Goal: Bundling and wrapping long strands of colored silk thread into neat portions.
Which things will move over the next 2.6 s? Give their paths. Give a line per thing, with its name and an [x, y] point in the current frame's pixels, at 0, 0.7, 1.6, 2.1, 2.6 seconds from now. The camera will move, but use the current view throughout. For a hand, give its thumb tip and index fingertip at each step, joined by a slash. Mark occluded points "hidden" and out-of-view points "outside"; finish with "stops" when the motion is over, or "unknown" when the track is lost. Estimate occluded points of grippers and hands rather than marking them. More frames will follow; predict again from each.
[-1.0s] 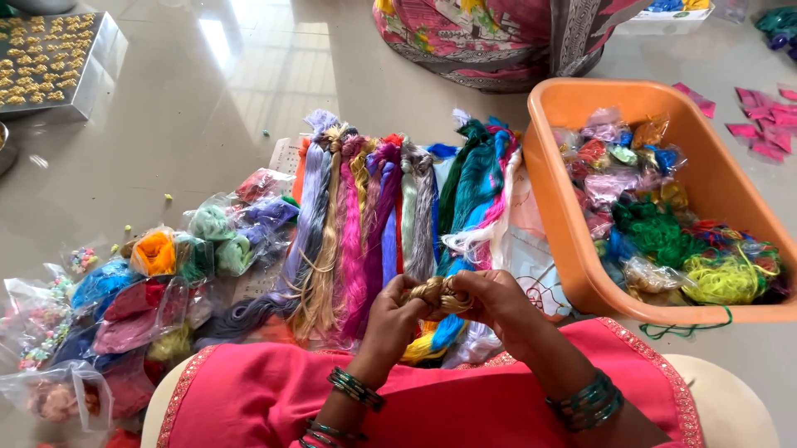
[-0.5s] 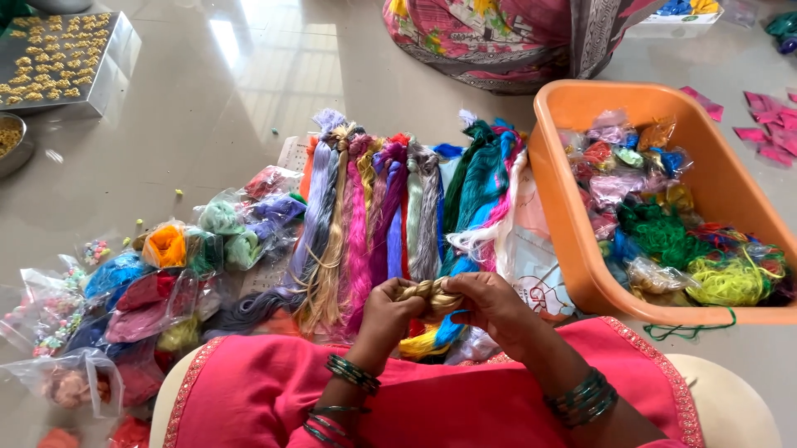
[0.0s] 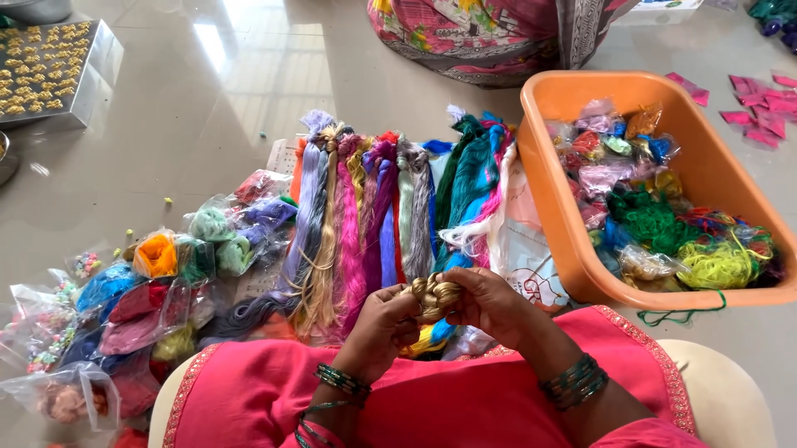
golden silk thread bundle: [435, 297] [430, 285] [432, 274] stops
left hand: [416, 295]/[420, 298] [428, 299]/[424, 287] [422, 300]/[432, 293] [400, 282]/[412, 289] [403, 291]/[413, 303]
right hand: [453, 270]/[437, 283] [451, 265]/[441, 273] [457, 256]/[446, 272] [476, 247]/[467, 250] [484, 246]/[475, 246]

